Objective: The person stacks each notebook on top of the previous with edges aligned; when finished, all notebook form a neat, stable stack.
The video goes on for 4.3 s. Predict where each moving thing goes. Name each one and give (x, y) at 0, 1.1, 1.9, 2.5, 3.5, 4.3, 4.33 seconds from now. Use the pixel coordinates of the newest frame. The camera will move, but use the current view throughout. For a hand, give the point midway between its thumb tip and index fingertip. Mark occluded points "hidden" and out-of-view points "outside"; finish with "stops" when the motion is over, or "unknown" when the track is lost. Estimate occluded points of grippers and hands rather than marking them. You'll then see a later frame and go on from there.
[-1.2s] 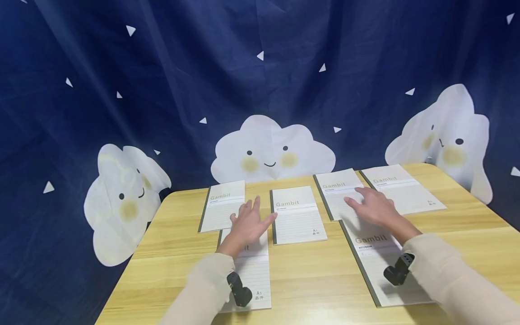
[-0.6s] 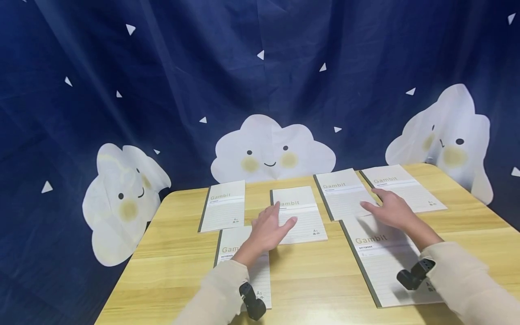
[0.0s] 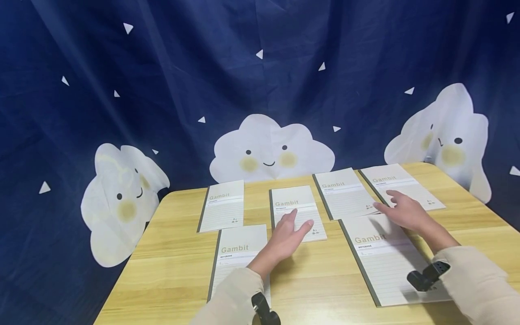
left hand: (302, 215) (344, 235) (356, 240) (357, 239) (358, 240) stops
right hand: (382, 198) (402, 212) (402, 217) (401, 219) (399, 221) stops

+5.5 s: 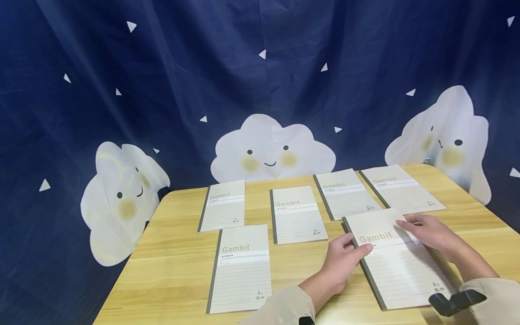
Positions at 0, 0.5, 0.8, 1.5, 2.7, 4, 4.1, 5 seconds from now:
left hand: (364, 241) (363, 241) (364, 242) (363, 243) (362, 244) (359, 245) (359, 245) (347, 240)
right hand: (402, 220) (403, 221) (405, 221) (408, 223) (408, 223) (409, 228) (409, 229) unknown

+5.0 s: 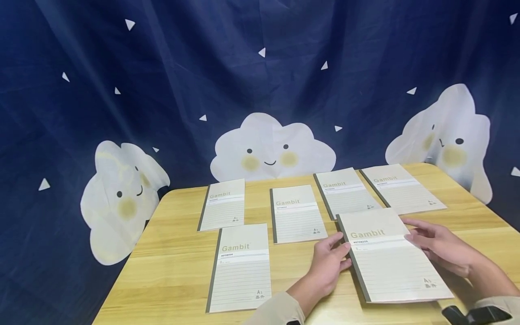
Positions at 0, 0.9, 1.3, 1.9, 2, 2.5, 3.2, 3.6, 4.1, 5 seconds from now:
white Gambit notebook: (387, 253) (353, 233) (334, 226) (314, 216) (310, 215) (302, 210) (298, 209) stops
left hand: (347, 240) (317, 230) (300, 224) (283, 216) (280, 215) (274, 212) stops

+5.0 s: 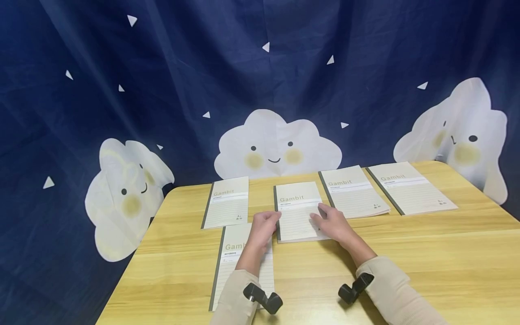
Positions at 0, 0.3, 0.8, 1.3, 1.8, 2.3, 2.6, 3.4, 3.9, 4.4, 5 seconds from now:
white Gambit notebook: (236, 262) (236, 262) (236, 262) (236, 262) (236, 262) (236, 262) (236, 262) (236, 262) (236, 262) (246, 267) (246, 266)
left hand: (279, 213) (279, 213) (280, 213) (279, 213) (274, 212) (259, 215) (247, 217) (220, 224) (220, 230) stops
right hand: (316, 209) (316, 210) (316, 210) (317, 206) (309, 208) (298, 220) (290, 230) (276, 246) (273, 243) stops

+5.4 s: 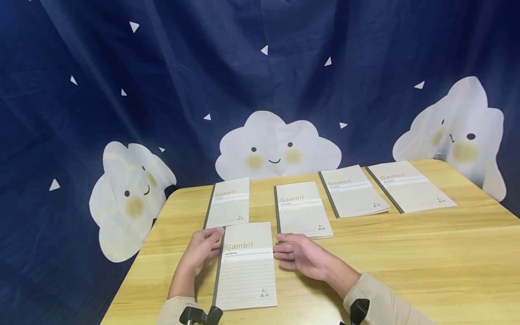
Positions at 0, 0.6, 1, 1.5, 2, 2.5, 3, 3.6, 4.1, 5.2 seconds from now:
white Gambit notebook: (247, 264) (244, 264) (242, 265) (244, 262) (247, 260) (253, 254) (264, 247) (280, 232) (293, 220) (300, 206)
left hand: (220, 231) (218, 231) (217, 232) (219, 233) (221, 233) (224, 231) (231, 227) (247, 220) (261, 212) (273, 206)
right hand: (277, 238) (277, 239) (276, 240) (274, 242) (275, 239) (279, 235) (289, 231) (304, 224) (315, 217) (321, 204)

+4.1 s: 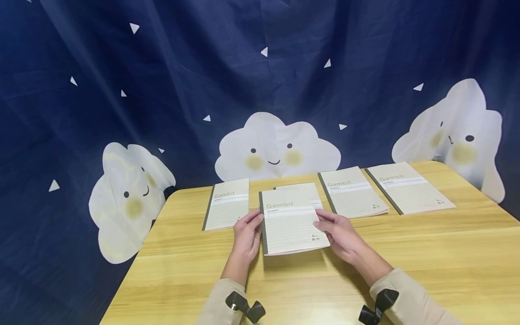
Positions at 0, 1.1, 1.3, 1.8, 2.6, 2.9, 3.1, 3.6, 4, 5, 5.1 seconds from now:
white Gambit notebook: (292, 221) (299, 208) (299, 208) (301, 209) stops
left hand: (261, 213) (273, 207) (274, 207) (275, 208) (276, 212) (277, 212) (277, 212) (277, 213) (278, 213) stops
right hand: (315, 218) (321, 205) (321, 206) (322, 207) (319, 209) (319, 209) (319, 210) (319, 211) (318, 212) (320, 210) (322, 209)

